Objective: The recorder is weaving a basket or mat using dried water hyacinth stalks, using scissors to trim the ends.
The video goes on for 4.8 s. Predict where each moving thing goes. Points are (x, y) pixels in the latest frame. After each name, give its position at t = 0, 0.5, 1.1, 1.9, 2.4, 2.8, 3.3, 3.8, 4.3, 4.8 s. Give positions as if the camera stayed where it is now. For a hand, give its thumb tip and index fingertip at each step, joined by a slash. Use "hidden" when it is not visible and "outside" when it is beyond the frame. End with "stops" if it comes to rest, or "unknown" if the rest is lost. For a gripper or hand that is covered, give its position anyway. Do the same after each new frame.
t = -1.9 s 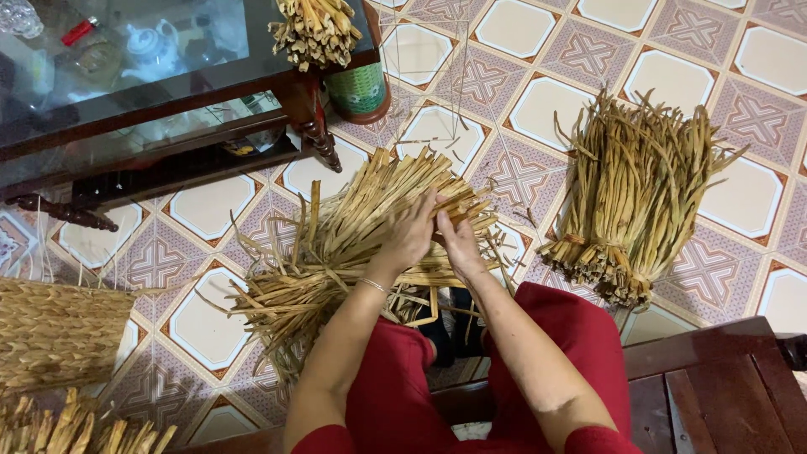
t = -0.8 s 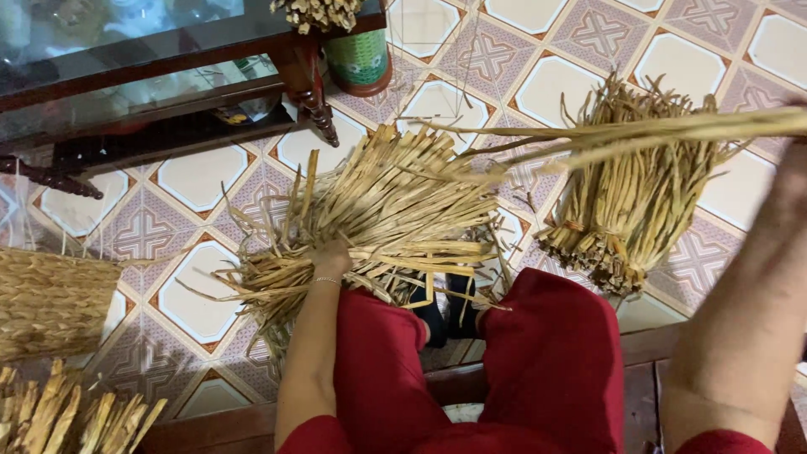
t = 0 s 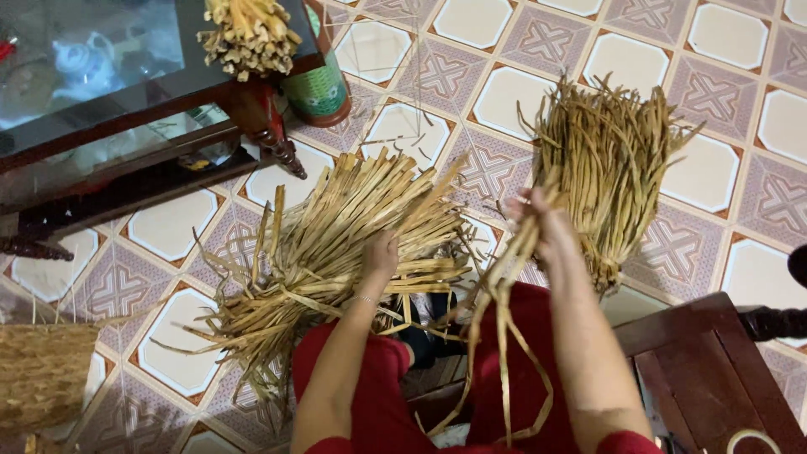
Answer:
bunch of dried water hyacinth stalks: (507, 267) (482, 246) (561, 296) (446, 270) (428, 252) (426, 257) (433, 272) (453, 296) (451, 293) (423, 268)
left hand: (395, 239)/(396, 235) (419, 285)/(419, 274) (390, 275)/(389, 261) (384, 263)/(384, 238) (403, 249)/(405, 250) (410, 255)/(415, 256) (418, 269)/(422, 261) (398, 269)/(388, 243) (382, 254)/(381, 241) (383, 255)/(381, 230)
right hand: (535, 188)/(519, 191) (526, 181)/(511, 183) (597, 202)/(585, 216) (470, 211)/(461, 210) (461, 213)/(464, 205) (450, 220)/(451, 208) (461, 222)/(460, 216) (491, 242)/(490, 257) (487, 246)/(481, 253) (459, 215)/(454, 206)

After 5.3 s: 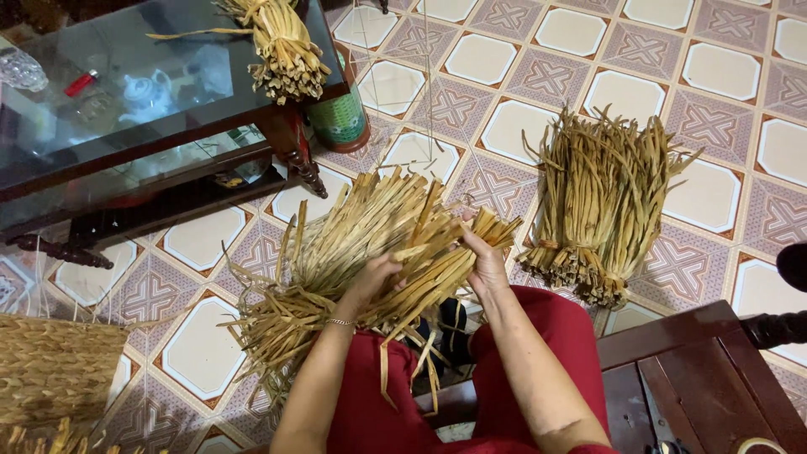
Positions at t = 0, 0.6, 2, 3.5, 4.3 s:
left hand: (400, 264)/(406, 264) (427, 274)/(426, 261) (421, 302)/(408, 265) (373, 249)/(378, 257) (460, 278)/(444, 265)
right hand: (464, 231)/(465, 215) (455, 247)/(455, 232) (450, 246)/(447, 238) (462, 247)/(456, 240) (436, 267)/(440, 248)

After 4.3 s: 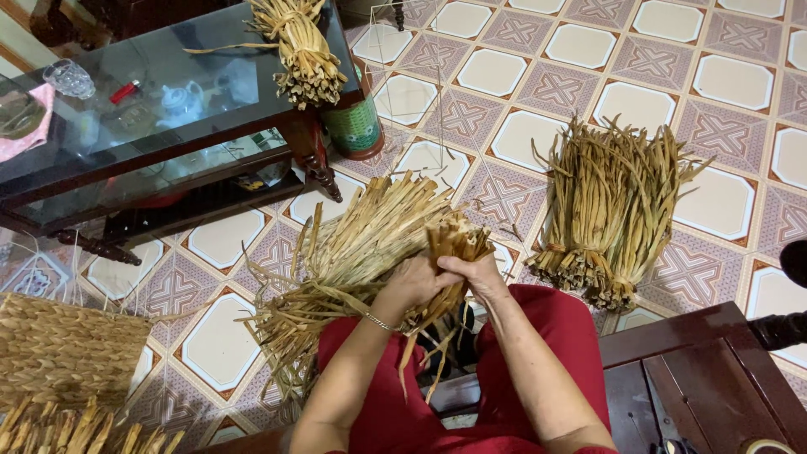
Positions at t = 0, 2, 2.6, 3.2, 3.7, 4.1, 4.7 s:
bunch of dried water hyacinth stalks: (448, 280) (545, 52) (416, 97) (296, 105) (289, 112) (282, 97) (238, 124)
left hand: (464, 273)/(450, 262) (379, 254)/(363, 247) (462, 108)/(450, 82) (286, 35)/(285, 36) (259, 52)/(262, 54) (229, 27)/(236, 34) (127, 63)/(134, 72)
right hand: (441, 261)/(445, 245) outside (417, 33)/outside (486, 227)/(482, 219) (522, 228)/(526, 225) (472, 232)/(472, 219) (609, 218)/(594, 222)

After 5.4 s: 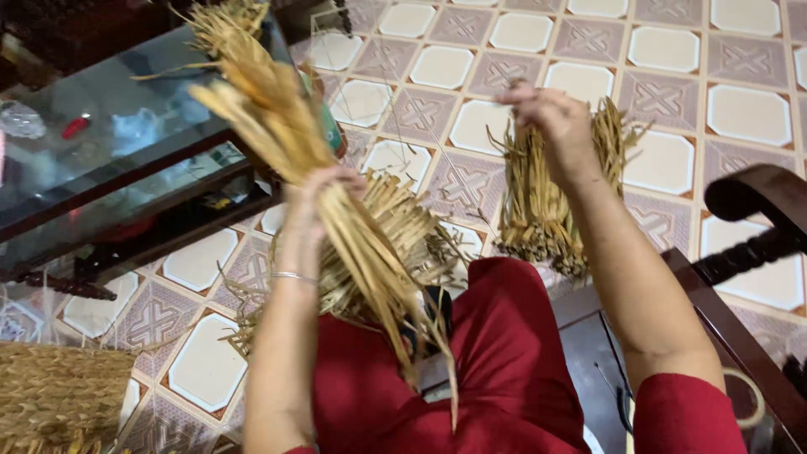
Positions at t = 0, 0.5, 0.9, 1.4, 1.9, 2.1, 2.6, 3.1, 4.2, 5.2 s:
bunch of dried water hyacinth stalks: (328, 202) (391, 238) (402, 253) (364, 232) (364, 234) (353, 216) (297, 180) (286, 154) (256, 138) (208, 57)
black scissors: (618, 385) (618, 385) (618, 385) (618, 385) (618, 385) (618, 385) (618, 385) (621, 373) (519, 238) (511, 246)
left hand: (339, 168)/(344, 164) (394, 207)/(405, 207) (397, 228)/(426, 210) (357, 201)/(373, 189) (363, 217)/(375, 192) (363, 194)/(368, 180) (324, 167)/(297, 135) (295, 120)/(283, 104) (267, 108)/(268, 101) outside/(153, 9)
right hand: (529, 114)/(524, 126) (462, 270)/(475, 278) (449, 204)/(450, 220) (510, 332)/(510, 345) (500, 374)/(510, 368) (491, 355)/(492, 360) (554, 286)/(547, 275) (637, 394)/(637, 383) (545, 247)/(502, 237) (503, 256)/(506, 239)

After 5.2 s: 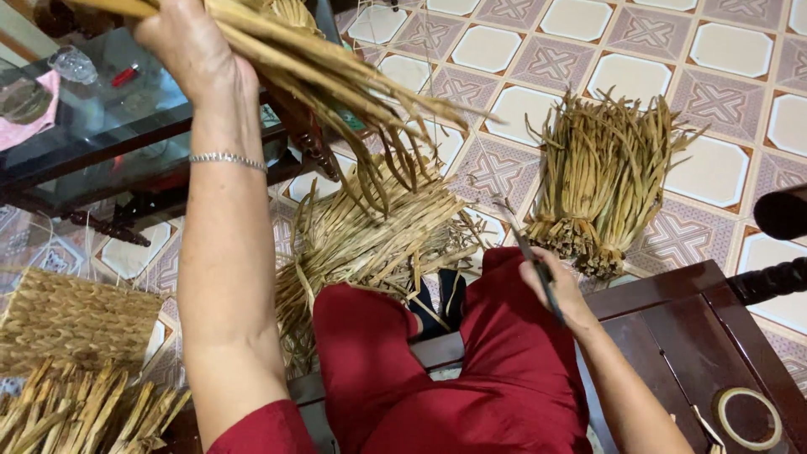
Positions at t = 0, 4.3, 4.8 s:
bunch of dried water hyacinth stalks: (246, 38) (204, 35) (171, 75)
black scissors: (532, 261) (473, 237) (484, 251)
left hand: outside outside (64, 5)/(68, 22)
right hand: (522, 267)/(528, 249) (493, 224)/(455, 238) (493, 236)/(467, 254)

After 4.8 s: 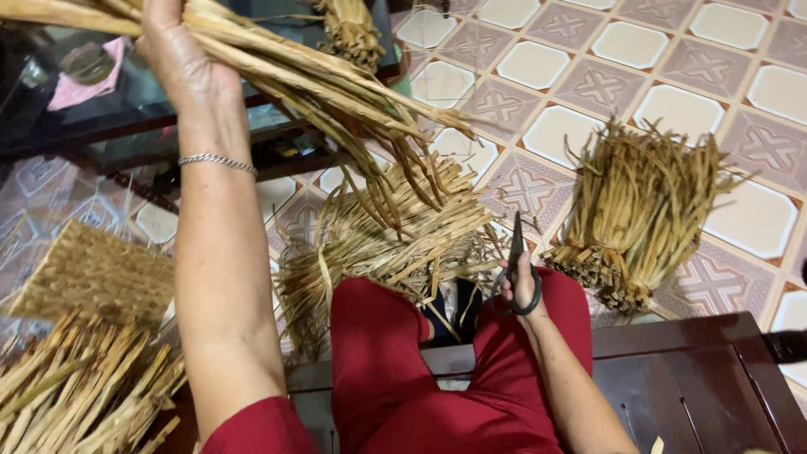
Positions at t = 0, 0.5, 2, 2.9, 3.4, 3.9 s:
bunch of dried water hyacinth stalks: (246, 50) (221, 91) (447, 392) (422, 345) stops
black scissors: (518, 265) (575, 251) (663, 371) (633, 362) (610, 356) (610, 356)
left hand: outside (232, 69)/(260, 41) (498, 410)/(496, 353) (393, 245)/(385, 223) (399, 263)/(383, 232) (383, 241)/(382, 234)
right hand: (527, 252)/(497, 265) (592, 249)/(554, 249) (657, 387)/(683, 374) unknown

